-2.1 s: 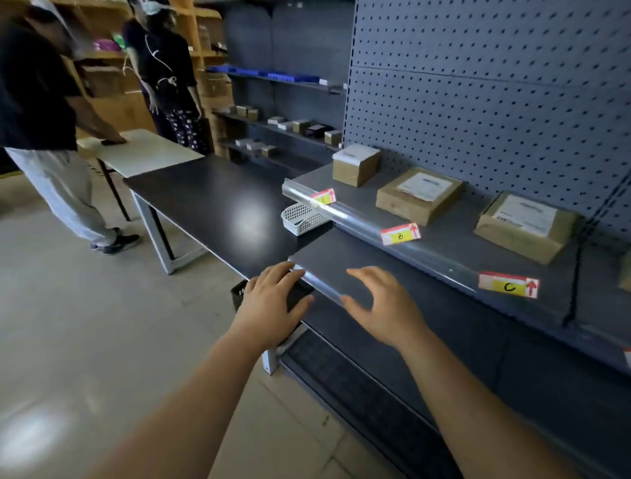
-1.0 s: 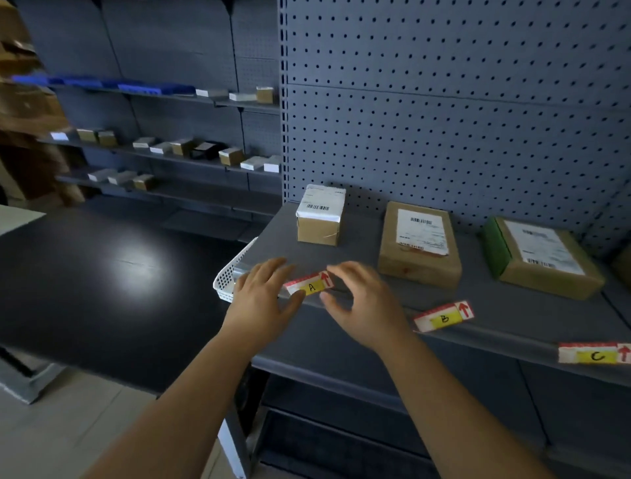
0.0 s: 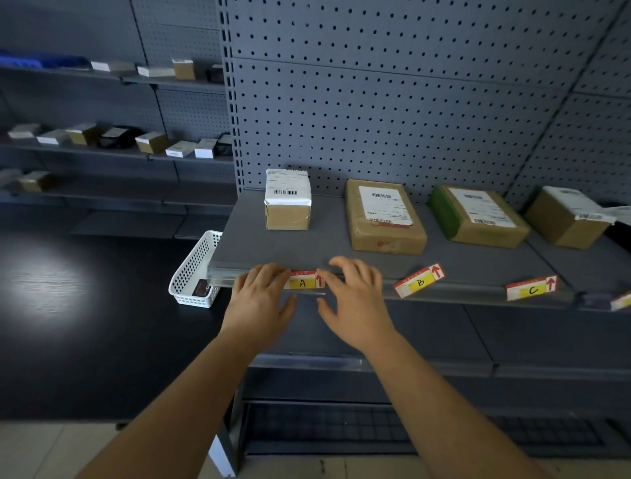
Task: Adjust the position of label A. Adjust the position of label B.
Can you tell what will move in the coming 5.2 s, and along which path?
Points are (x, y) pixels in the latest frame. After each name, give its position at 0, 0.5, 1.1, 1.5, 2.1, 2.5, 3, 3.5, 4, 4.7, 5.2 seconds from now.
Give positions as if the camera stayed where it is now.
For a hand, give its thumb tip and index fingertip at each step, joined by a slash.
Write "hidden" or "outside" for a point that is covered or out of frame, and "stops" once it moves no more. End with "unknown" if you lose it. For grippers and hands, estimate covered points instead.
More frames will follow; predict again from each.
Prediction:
red and yellow label B: (419, 281) (419, 281) (419, 281) (419, 281) (419, 281) (419, 281) (419, 281) (419, 281) (422, 282) (431, 291) (431, 293)
left hand: (294, 296)/(287, 275) (298, 299)/(292, 276) (298, 300)/(293, 276) (299, 298)/(295, 276) (304, 297)/(298, 276) (302, 297)/(299, 274) (338, 301)/(330, 278) (438, 311)/(423, 286) (421, 303)/(412, 277) (438, 304)/(427, 281) (439, 306)/(429, 282)
right hand: (322, 298)/(323, 273) (317, 302)/(320, 273) (317, 307)/(322, 278) (316, 306)/(321, 276) (318, 308)/(321, 278) (319, 307)/(323, 276) (384, 290)/(388, 265) (473, 301)/(466, 277) (447, 291)/(442, 264) (456, 310)/(453, 285) (451, 309)/(450, 286)

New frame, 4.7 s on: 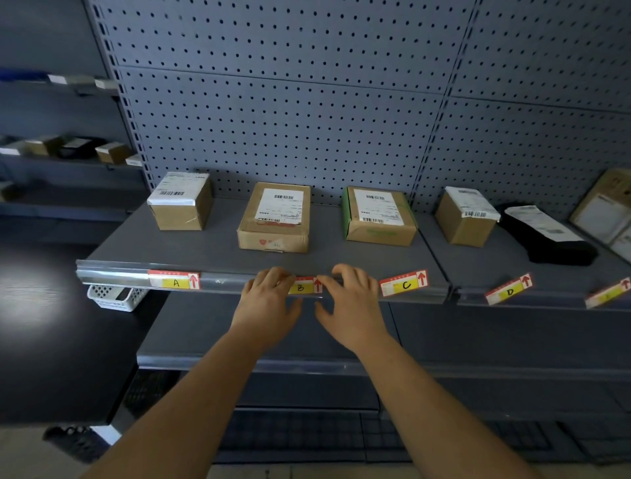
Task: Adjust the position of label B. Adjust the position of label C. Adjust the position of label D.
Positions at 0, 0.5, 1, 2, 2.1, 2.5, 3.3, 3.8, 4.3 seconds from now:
red and yellow label C: (404, 283) (404, 283) (404, 283) (403, 284) (402, 283) (402, 289) (402, 292) (401, 293) (389, 291)
left hand: (299, 298)/(294, 276) (301, 300)/(297, 277) (298, 301)/(294, 275) (403, 307)/(391, 284) (404, 304)/(393, 279) (407, 305)/(396, 282) (412, 308)/(402, 282) (413, 305)/(403, 277) (471, 316)/(459, 291)
right hand: (318, 304)/(322, 280) (314, 303)/(319, 281) (316, 306)/(322, 280) (432, 295)/(429, 271) (427, 292)/(426, 264) (432, 308)/(430, 280) (428, 315)/(428, 283) (427, 316)/(428, 284) (510, 315)/(508, 293)

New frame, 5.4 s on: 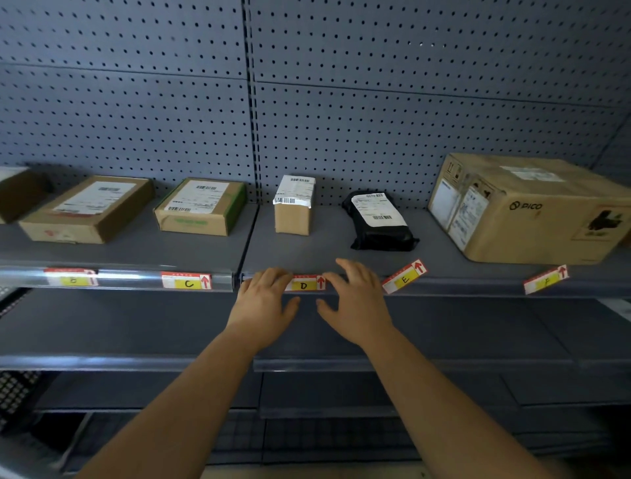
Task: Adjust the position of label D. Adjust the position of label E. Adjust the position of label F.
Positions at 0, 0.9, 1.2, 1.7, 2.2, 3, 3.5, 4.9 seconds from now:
left hand: (296, 297)/(291, 273) (290, 299)/(290, 277) (290, 299)/(289, 276) (332, 310)/(328, 285) (391, 304)/(384, 280) (409, 299)/(401, 275) (404, 298)/(397, 275) (531, 315)/(513, 288)
right hand: (319, 301)/(326, 277) (309, 304)/(315, 274) (312, 305)/(318, 275) (371, 315)/(381, 294) (416, 293)/(418, 274) (435, 303)/(430, 280) (431, 307)/(429, 286) (567, 313)/(561, 293)

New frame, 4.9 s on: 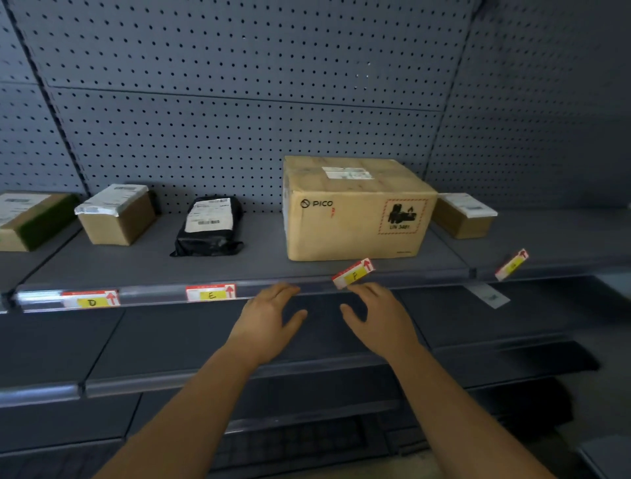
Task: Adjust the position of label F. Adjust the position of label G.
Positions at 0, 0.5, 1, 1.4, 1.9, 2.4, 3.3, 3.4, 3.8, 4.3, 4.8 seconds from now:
left hand: (303, 310)/(297, 284) (353, 301)/(345, 276) (356, 296)/(350, 274) (359, 295)/(351, 272) (356, 295)/(350, 273) (355, 299)/(349, 274) (485, 299)/(476, 278) (505, 297)/(493, 276) (527, 292)/(516, 270) (522, 292)/(513, 269) (521, 289)/(511, 266)
right hand: (344, 305)/(349, 285) (368, 286)/(364, 260) (377, 295)/(374, 275) (375, 299)/(372, 274) (375, 296)/(374, 272) (373, 298)/(373, 272) (516, 297)/(519, 281) (531, 293)/(533, 278) (532, 273)/(532, 244) (530, 275)/(530, 243) (534, 277)/(532, 250)

